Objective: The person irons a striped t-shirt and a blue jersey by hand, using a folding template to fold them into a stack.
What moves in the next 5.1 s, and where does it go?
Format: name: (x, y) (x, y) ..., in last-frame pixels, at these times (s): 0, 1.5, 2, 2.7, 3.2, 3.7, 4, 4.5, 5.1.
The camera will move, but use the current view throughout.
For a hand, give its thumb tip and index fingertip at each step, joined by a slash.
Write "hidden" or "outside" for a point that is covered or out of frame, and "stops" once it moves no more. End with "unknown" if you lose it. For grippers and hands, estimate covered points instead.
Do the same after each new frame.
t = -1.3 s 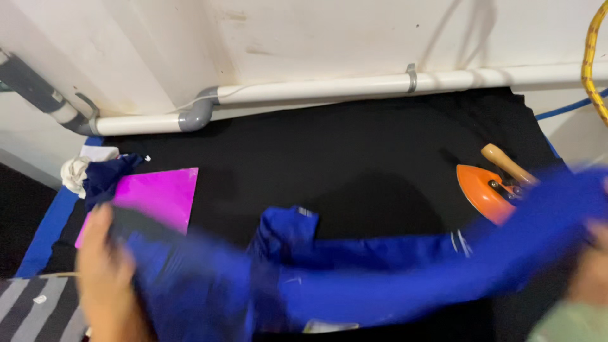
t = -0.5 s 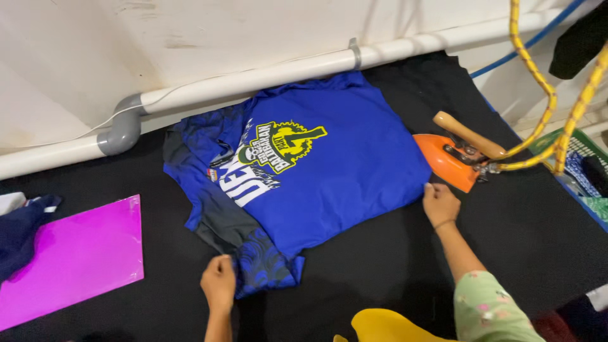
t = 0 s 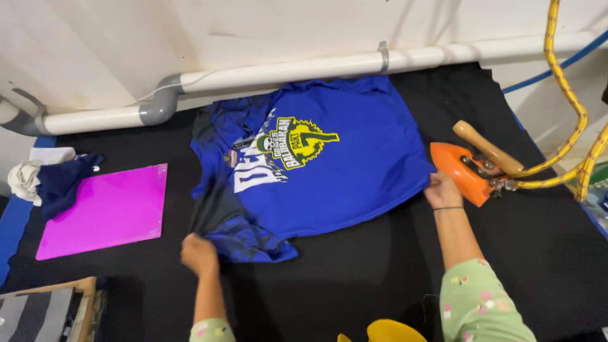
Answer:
blue printed jersey: (309, 161) (325, 204) (309, 71) (312, 171) (314, 174) (324, 193) (317, 188) stops
left hand: (194, 237)/(197, 233) (159, 294)/(140, 274) (49, 59)/(52, 56) (169, 250)/(176, 261) (189, 265)/(179, 274) (192, 184)/(179, 189) (194, 175)/(189, 181) (187, 177)/(176, 174) (187, 176)/(187, 161)
right hand: (434, 172)/(439, 170) (499, 251)/(509, 224) outside/(569, 8) (487, 216)/(483, 215) (452, 215)/(471, 217) (422, 154)/(427, 154) (401, 110)/(416, 106) (383, 103)/(390, 114) (412, 81)/(420, 73)

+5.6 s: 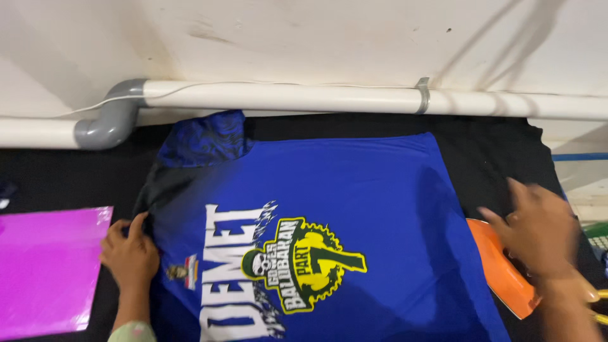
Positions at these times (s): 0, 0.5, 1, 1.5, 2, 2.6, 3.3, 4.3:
orange iron with wooden handle: (503, 266) (481, 238) (316, 160) (424, 212) (466, 335) outside outside (414, 172)
left hand: (142, 240)/(143, 215) (145, 239)/(144, 248) (140, 246)/(141, 256) (140, 240)/(137, 249) outside outside (146, 328)/(122, 328) (165, 289)/(146, 264)
right hand: (485, 213)/(512, 183) (515, 223)/(526, 225) (324, 138)/(325, 134) (422, 194)/(441, 185) (497, 325)/(496, 319) outside outside (419, 159)/(445, 149)

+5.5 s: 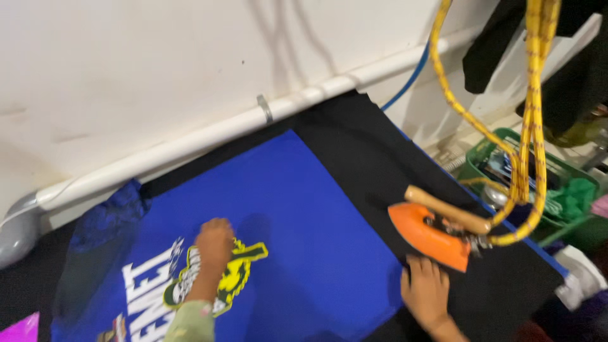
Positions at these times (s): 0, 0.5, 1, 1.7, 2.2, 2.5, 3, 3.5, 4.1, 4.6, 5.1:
blue printed jersey: (242, 266) (216, 245) (242, 249) (236, 282) stops
pink folding board: (21, 330) (21, 330) (21, 330) (21, 330) (21, 330) outside outside outside (96, 341) outside outside
left hand: (224, 229)/(224, 229) (274, 152)/(272, 143) (293, 194)/(290, 173) outside outside outside outside outside outside outside outside

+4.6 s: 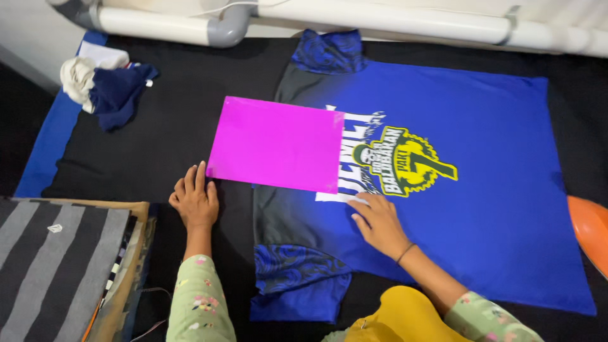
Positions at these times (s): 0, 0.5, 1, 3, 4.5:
orange iron with wooden handle: (591, 230) (591, 230) (591, 230) hidden (602, 205)
left hand: (210, 184)/(203, 164) (209, 195)/(206, 172) (214, 205)/(206, 182) (247, 174)/(240, 184) (245, 171)/(231, 162)
right hand: (355, 216)/(349, 203) (478, 260)/(482, 236) (497, 314)/(501, 266) unknown

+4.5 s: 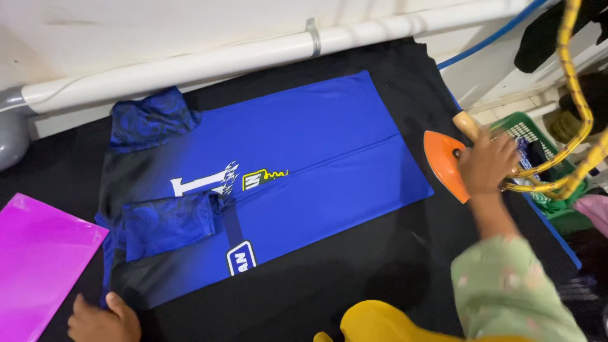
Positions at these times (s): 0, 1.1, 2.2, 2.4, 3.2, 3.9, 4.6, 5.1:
blue printed jersey: (266, 181) (278, 192) (279, 184) (266, 187) (278, 186) (278, 186) (278, 191) (300, 225)
orange iron with wooden handle: (456, 163) (445, 153) stops
pink folding board: (33, 266) (33, 266) outside outside (159, 249) (177, 270) (168, 288) (168, 288)
left hand: (113, 294)/(90, 293) (150, 271)/(141, 274) (66, 293)/(54, 287) (52, 297)/(28, 301) (50, 334)/outside (77, 329)/(67, 326) (112, 163)/(107, 159) (139, 301)/(151, 287)
right hand: (467, 156)/(483, 139) (223, 243)/(218, 243) (123, 213)/(123, 207) (95, 222)/(97, 219) (203, 239)/(207, 223) (236, 254)/(247, 223) (357, 105)/(358, 96) (438, 181)/(432, 171)

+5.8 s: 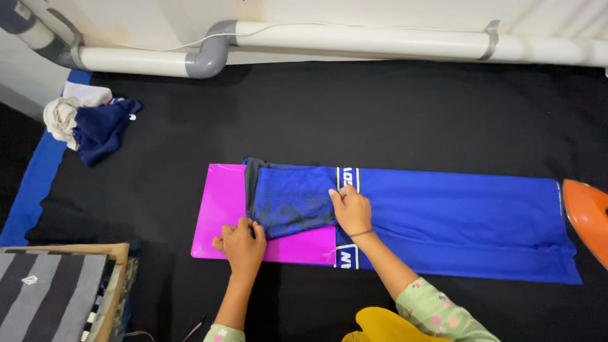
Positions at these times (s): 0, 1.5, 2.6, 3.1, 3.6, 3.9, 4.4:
orange iron with wooden handle: (589, 217) (589, 217) (589, 217) (564, 213) (284, 193) (339, 195) (566, 226)
pink folding board: (237, 214) (253, 224) (147, 187) stops
left hand: (254, 226)/(250, 225) (218, 181)/(202, 181) (312, 203)/(301, 178) (260, 230)/(252, 232) (249, 242)/(245, 249) (266, 193)/(259, 179) (260, 189)/(252, 169)
right hand: (332, 193)/(339, 199) (315, 197)/(320, 176) (583, 199)/(600, 185) (521, 196)/(538, 179) (280, 181)/(278, 173) (336, 183)/(334, 175) (601, 207)/outside

